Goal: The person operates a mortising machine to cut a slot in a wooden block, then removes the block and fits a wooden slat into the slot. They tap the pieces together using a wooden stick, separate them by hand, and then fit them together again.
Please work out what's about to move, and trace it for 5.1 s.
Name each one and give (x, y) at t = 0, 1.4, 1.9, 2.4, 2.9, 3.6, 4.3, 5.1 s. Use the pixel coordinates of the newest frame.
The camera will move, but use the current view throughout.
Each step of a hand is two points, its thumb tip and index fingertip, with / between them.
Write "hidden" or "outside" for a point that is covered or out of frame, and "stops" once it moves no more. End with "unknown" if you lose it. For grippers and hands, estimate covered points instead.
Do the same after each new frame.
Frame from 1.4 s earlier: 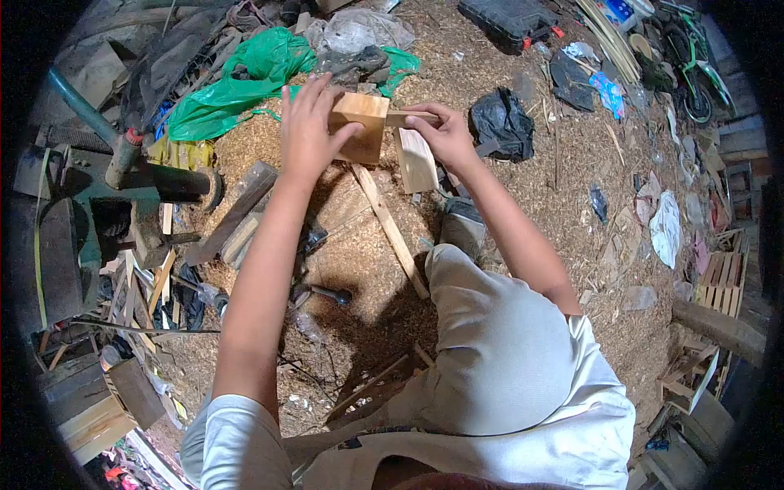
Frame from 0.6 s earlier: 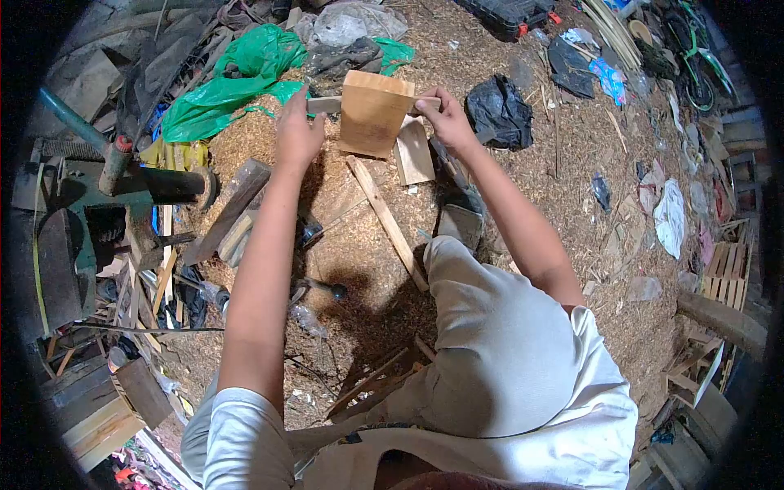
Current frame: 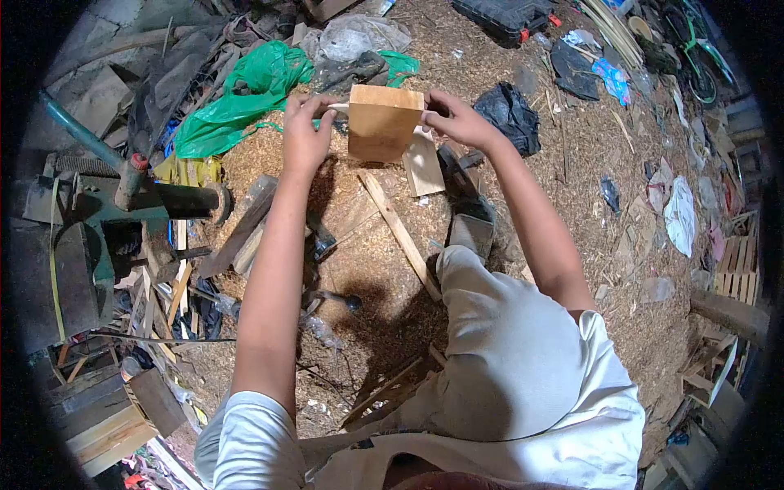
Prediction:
wide orange-brown wooden block: (383, 122) (406, 110) (393, 120) (364, 100) (350, 111) (349, 116) (341, 111) (341, 111)
short flat wooden slat: (382, 111) hidden hidden hidden hidden (330, 108) (322, 110) (322, 110)
pale thick wooden block: (423, 165) (423, 165) (423, 165) (423, 165) (423, 165) (423, 165) (431, 154) (440, 165)
dark wooden marking gauge: (454, 169) (454, 169) (454, 169) (454, 169) (454, 169) (454, 169) (459, 162) (505, 159)
left hand: (331, 112)/(330, 101) (347, 97)/(379, 65) (330, 107)/(364, 74) (304, 101)/(321, 70) (295, 128)/(302, 89) (319, 131)/(321, 108) (446, 172)/(408, 150) (413, 164)/(425, 159)
right hand: (421, 117)/(422, 110) (442, 92)/(425, 60) (428, 103)/(411, 69) (396, 71)/(369, 48) (365, 67)/(339, 56) (401, 138)/(400, 122) (469, 162)/(468, 153) (485, 165)/(508, 148)

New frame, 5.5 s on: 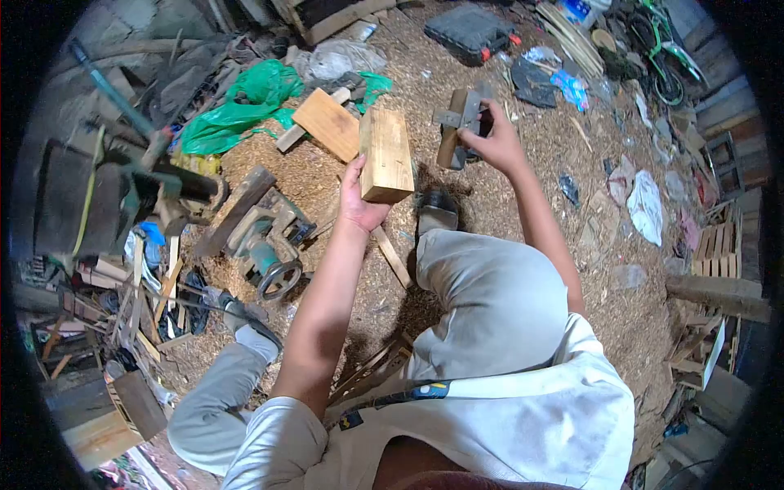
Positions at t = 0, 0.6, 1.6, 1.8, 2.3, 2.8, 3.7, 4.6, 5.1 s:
pale thick wooden block: (385, 154) (176, 423) (100, 427) (98, 409) (88, 428) hidden (114, 402) (126, 399) (124, 409)
dark wooden marking gauge: (458, 125) outside (171, 483) (173, 432) (136, 425) (133, 438) (120, 411) (123, 448) (119, 423)
left hand: (359, 156)/(387, 147) (174, 300)/(211, 253) (104, 346)/(124, 310) (113, 335)/(134, 300) (163, 346)/(120, 307) (152, 373)/(110, 340) (126, 330)/(133, 298) (136, 322)/(155, 295) (130, 324)/(153, 296)
right hand: (460, 133)/(476, 105) (237, 259)/(233, 109) (235, 386)/(152, 385) (259, 366)/(186, 336) (201, 338)/(157, 260) (186, 333)/(139, 265) (142, 287)/(138, 216) (123, 338)/(148, 277) (112, 259)/(154, 275)

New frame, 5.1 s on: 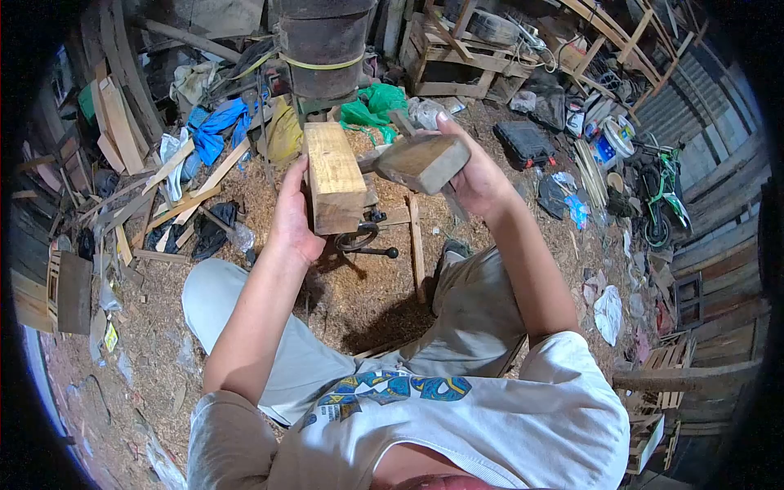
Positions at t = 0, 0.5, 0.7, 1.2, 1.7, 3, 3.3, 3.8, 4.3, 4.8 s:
pale thick wooden block: (334, 176) (351, 188) (358, 190) (363, 194) (364, 185) (367, 208) (397, 248) (389, 287) (387, 285) (381, 288)
dark wooden marking gauge: (420, 160) (408, 165) (408, 167) (404, 178) (404, 167) (431, 188) (463, 204) (486, 231) (447, 244) (403, 247)
left hand: (301, 155)/(335, 157) (323, 159)/(355, 169) (328, 160)/(361, 172) (330, 160)/(365, 171) (325, 153)/(361, 163) (364, 179)/(394, 194) (413, 231)/(420, 243) (408, 284)/(399, 277) (415, 301)/(397, 287) (398, 256)/(389, 251)
right hand: (444, 110)/(419, 140) (420, 165)/(412, 142) (414, 174)/(408, 138) (405, 197)/(393, 142) (408, 175)/(394, 137) (430, 210)/(436, 144) (464, 227)/(484, 159) (483, 246)/(501, 216) (465, 262)/(467, 232) (437, 237)/(429, 225)

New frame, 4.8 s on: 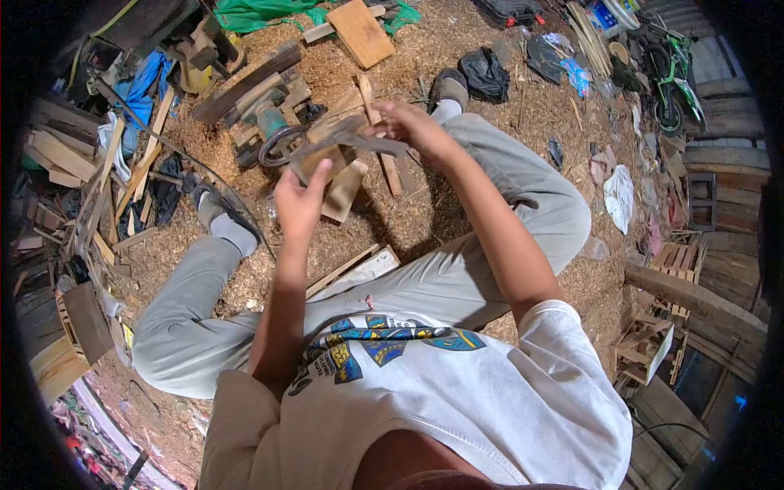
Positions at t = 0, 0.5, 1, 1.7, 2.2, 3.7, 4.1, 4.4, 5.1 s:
dark wooden marking gauge: (333, 147) (300, 157) (274, 153) (170, 182) (168, 190) (199, 177) (199, 183) (201, 176) (194, 178)
long wooden stick: (380, 136) (375, 119) (369, 88) (235, 42) (172, 133) (186, 146) (168, 52) (168, 65) outside
left hand: (325, 163)/(317, 157) (271, 171)/(280, 167) (237, 168)/(243, 158) (127, 198)/(148, 187) (133, 213)/(148, 204) (160, 206)/(161, 204) (163, 209)/(172, 203) (169, 203)/(173, 198) (160, 208)/(166, 198)
right hand: (377, 124)/(368, 108) (376, 171)/(382, 158) (377, 145)/(380, 133) (318, 166)/(304, 100) (280, 200)/(230, 161) (281, 211)/(240, 165) (259, 219)/(204, 167) (262, 217)/(220, 145) (290, 219)/(268, 142)

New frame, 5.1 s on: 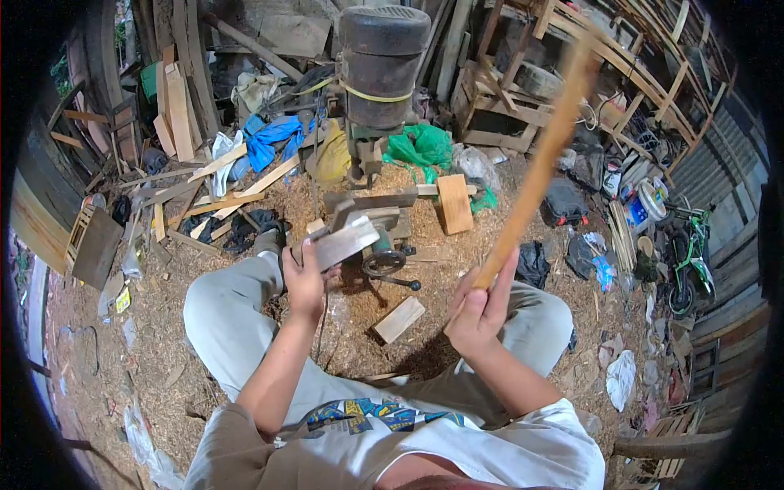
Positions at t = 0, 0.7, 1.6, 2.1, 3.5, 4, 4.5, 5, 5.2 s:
dark wooden marking gauge: (339, 241) (337, 242) (337, 245) (336, 241) (333, 245) (325, 248) (317, 247) (319, 245) (325, 245)
long wooden stick: (539, 171) (359, 226) (398, 242) (360, 249) (351, 222) (354, 227) (392, 188) (459, 165) (353, 233)
left hand: (306, 240)/(304, 238) (312, 240)/(305, 237) (299, 242)/(303, 241) (297, 240)/(299, 238) (303, 246)/(301, 247) (296, 249)/(294, 249) (287, 252)/(282, 250) (289, 250)/(287, 245) (295, 253)/(292, 252)
right hand: (441, 290)/(464, 248) (414, 313)/(406, 277) (416, 294)/(412, 262) (399, 313)/(386, 280) (400, 298)/(395, 262) (404, 296)/(396, 257) (403, 296)/(402, 252) (417, 298)/(428, 252) (396, 307)/(400, 264)

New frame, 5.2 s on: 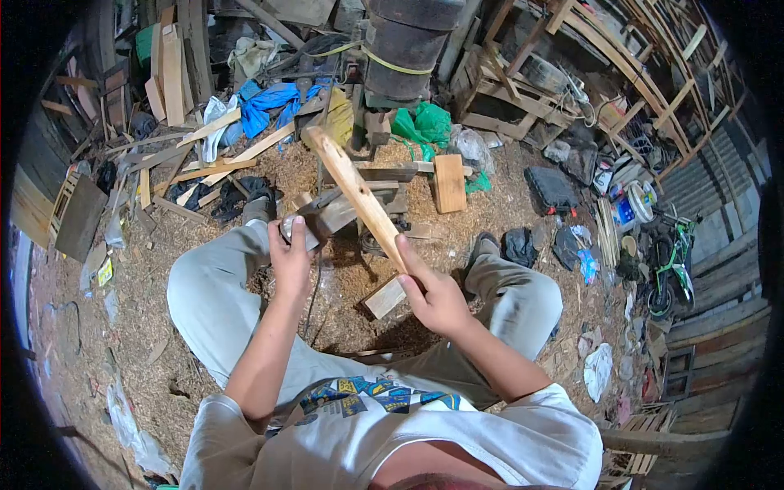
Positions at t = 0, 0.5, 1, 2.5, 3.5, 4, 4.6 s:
dark wooden marking gauge: (328, 214) (315, 195) (400, 207) (322, 159) (342, 176) (349, 187) (351, 200)
long wooden stick: (364, 203) (453, 189) (472, 157) (495, 143) (457, 148) (414, 152) (402, 158)
left hand: (296, 221)/(292, 220) (299, 217)/(283, 209) (379, 252)/(360, 225) (330, 174)/(339, 175) (321, 194)/(349, 190) (323, 195)/(321, 191) (309, 186)/(310, 189)
right hand: (404, 281)/(410, 238) (425, 256)/(423, 240) (448, 221)/(443, 212) (490, 181)/(461, 167) (457, 208)/(431, 199) (433, 223)/(413, 215) (412, 244)/(399, 232)

